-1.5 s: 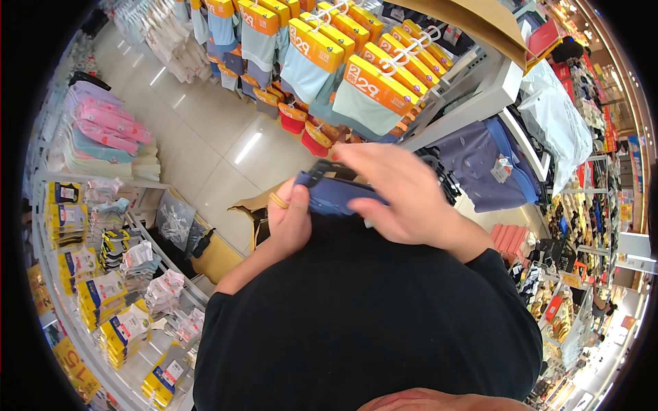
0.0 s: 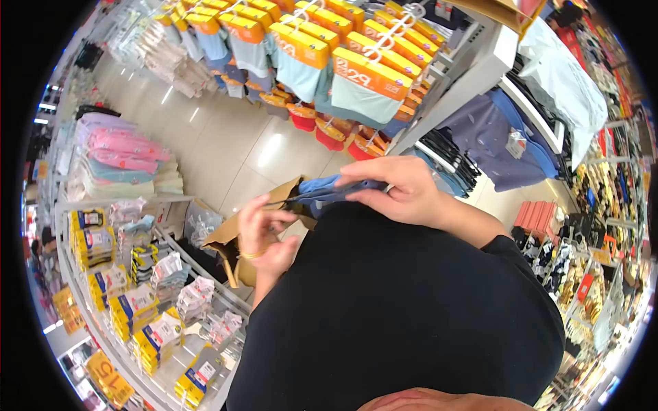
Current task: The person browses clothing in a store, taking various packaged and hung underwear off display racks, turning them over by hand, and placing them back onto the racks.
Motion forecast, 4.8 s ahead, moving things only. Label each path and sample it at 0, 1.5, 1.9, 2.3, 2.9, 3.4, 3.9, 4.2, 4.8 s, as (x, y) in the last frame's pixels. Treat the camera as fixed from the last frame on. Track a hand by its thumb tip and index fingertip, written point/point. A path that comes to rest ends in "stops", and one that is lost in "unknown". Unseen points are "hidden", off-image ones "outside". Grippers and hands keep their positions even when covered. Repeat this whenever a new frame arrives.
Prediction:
blue boxer briefs on black hanger: (331, 191) (385, 131) (318, 205) (313, 195) (310, 201) (305, 206) (359, 158) (373, 151) (429, 186)
left hand: (301, 237)/(257, 207) (231, 220)/(217, 204) (326, 225)/(310, 188) (316, 212)/(311, 199) (319, 216)/(315, 210) (323, 221)/(320, 209) (268, 206)/(248, 193) (272, 195)/(251, 172) (309, 165)/(300, 142)
right hand: (355, 197)/(344, 170) (458, 173)/(460, 146) (332, 216)/(323, 197) (342, 213)/(340, 193) (350, 214)/(350, 202) (351, 217)/(347, 204) (433, 125)/(431, 111) (470, 120)/(460, 112) (510, 164)/(481, 145)

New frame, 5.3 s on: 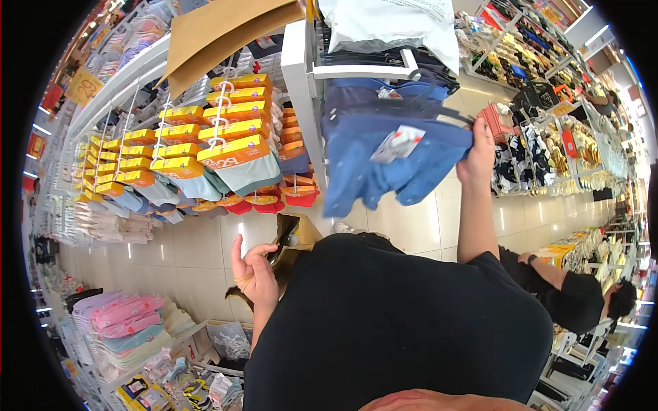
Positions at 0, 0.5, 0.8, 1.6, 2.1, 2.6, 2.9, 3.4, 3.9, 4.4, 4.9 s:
blue boxer briefs on black hanger: (393, 154) (410, 121) (384, 124) (377, 122) stops
mint green underwear pack: (243, 164) (243, 164) (243, 164) (234, 165) (227, 172) (195, 294) (200, 299) (208, 271) (230, 242) (242, 174) (239, 155)
left hand: (256, 255)/(237, 235) (262, 263)/(249, 245) (246, 280)/(234, 265) (233, 307)/(221, 294) (229, 311)/(215, 301) (246, 327)/(199, 290) (205, 320)/(196, 301) (214, 318)/(191, 297) (230, 297)/(223, 284) (226, 295)/(220, 284) (223, 301)/(217, 291)
right hand: (480, 121)/(472, 122) (483, 106)/(476, 104) (450, 108)/(449, 107) (241, 179)/(255, 138) (228, 172)/(232, 160) (215, 317)/(192, 305) (227, 320)/(194, 305) (201, 268)/(195, 254) (224, 214)/(223, 203) (245, 150)/(246, 144) (243, 221)/(251, 217)

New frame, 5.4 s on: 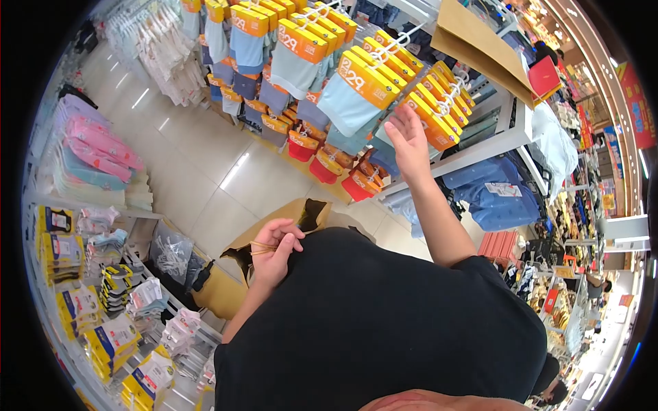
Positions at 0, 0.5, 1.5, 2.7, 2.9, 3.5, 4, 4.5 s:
light blue underwear pack: (357, 95) (351, 90) (257, 212) (241, 82) (245, 77) (346, 87) (354, 95) (358, 90)
left hand: (291, 236)/(291, 220) (285, 245)/(283, 229) (226, 230)/(255, 203) (219, 110)/(221, 103) (213, 101)/(218, 96) (211, 115)/(222, 109) (240, 113)/(251, 108) (275, 118)/(284, 114)
right hand: (388, 124)/(402, 106) (359, 105)/(369, 91) (298, 242)/(268, 198) (260, 55)/(242, 64) (260, 56)/(250, 57) (367, 88)/(373, 89) (369, 100)/(376, 100) (367, 109)/(371, 109)

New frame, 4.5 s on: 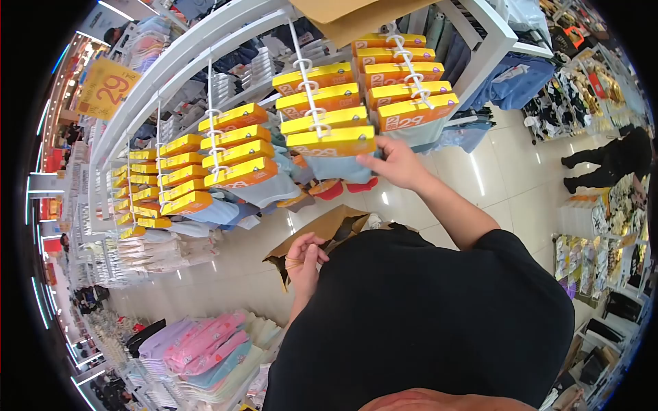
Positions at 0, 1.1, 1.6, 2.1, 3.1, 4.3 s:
gray underwear pack: (252, 181) (252, 181) (252, 181) (249, 181) (244, 291) (262, 205)
left hand: (311, 246)/(312, 234) (300, 241)/(299, 229) (257, 265)/(254, 252) (245, 279)/(240, 267) (255, 282)/(228, 272) (265, 287)/(249, 269)
right hand: (360, 161)/(359, 149) (395, 176)/(397, 166) (268, 197)/(266, 161) (250, 201)/(258, 174) (251, 312)/(227, 315) (259, 195)/(258, 183)

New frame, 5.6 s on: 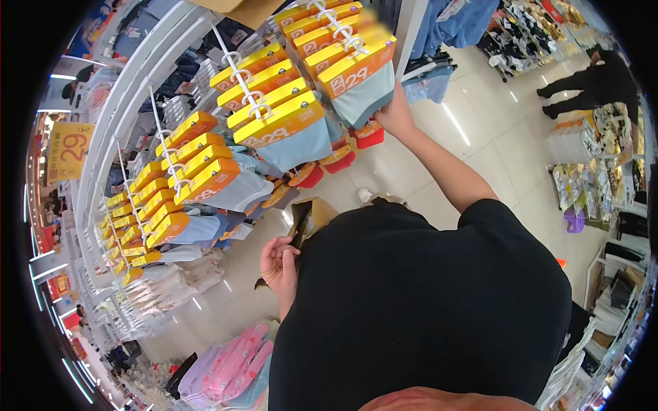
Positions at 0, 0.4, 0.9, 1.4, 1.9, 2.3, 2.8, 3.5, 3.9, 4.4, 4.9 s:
dark blue underwear pack: hidden hidden hidden (385, 187) (391, 215) (409, 146) (409, 88) (371, 98) hidden hidden hidden
left hand: (287, 251)/(275, 237) (300, 244)/(286, 231) (311, 243)/(298, 229) (345, 249)/(312, 226) (382, 237)/(376, 225) (379, 183)/(376, 174) (381, 166)/(377, 162) (381, 174)/(376, 170) (379, 187)/(371, 182) (344, 226)/(337, 220) (309, 263)/(301, 257)
right hand: (371, 105)/(382, 80) (361, 88)/(361, 70) (383, 104)/(376, 93) (409, 178)/(390, 162) (416, 208)/(396, 197) (430, 125)/(415, 123) (414, 91)/(408, 85) (382, 105)/(380, 101) (365, 140)/(356, 124) (325, 143)/(323, 131) (316, 159)/(312, 146)

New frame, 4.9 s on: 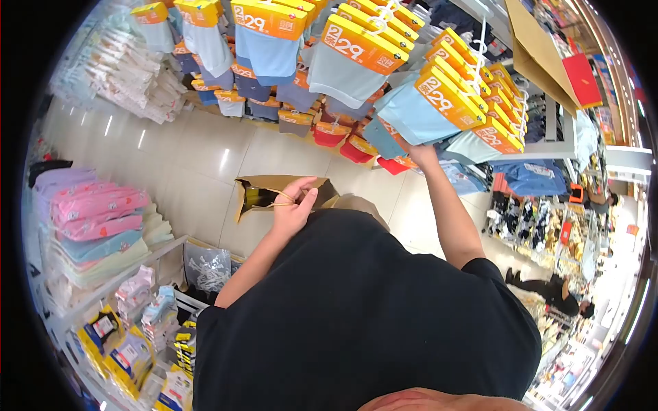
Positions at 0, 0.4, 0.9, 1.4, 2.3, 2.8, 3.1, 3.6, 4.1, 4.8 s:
turquoise printed underwear pack: (387, 136) (355, 174) (320, 200) (345, 178) (397, 142) (408, 141) (410, 145) (405, 145) (385, 121) hidden
left hand: (315, 191)/(314, 180) (312, 193)/(303, 163) (312, 196)/(310, 170) (323, 197)/(326, 188) (302, 194)/(293, 166) (293, 194)/(285, 167) (289, 193)/(281, 166) (288, 192)/(282, 165) (275, 193)/(265, 167) (281, 188)/(271, 162)
right hand: (398, 137)/(401, 128) (371, 177)/(370, 165) (345, 206)/(337, 195) (373, 164)/(356, 163) (402, 142)/(416, 122) (414, 141)/(424, 104) (417, 144)/(433, 111) (412, 135)/(423, 124) (367, 141)/(379, 131) (351, 102)/(356, 96)

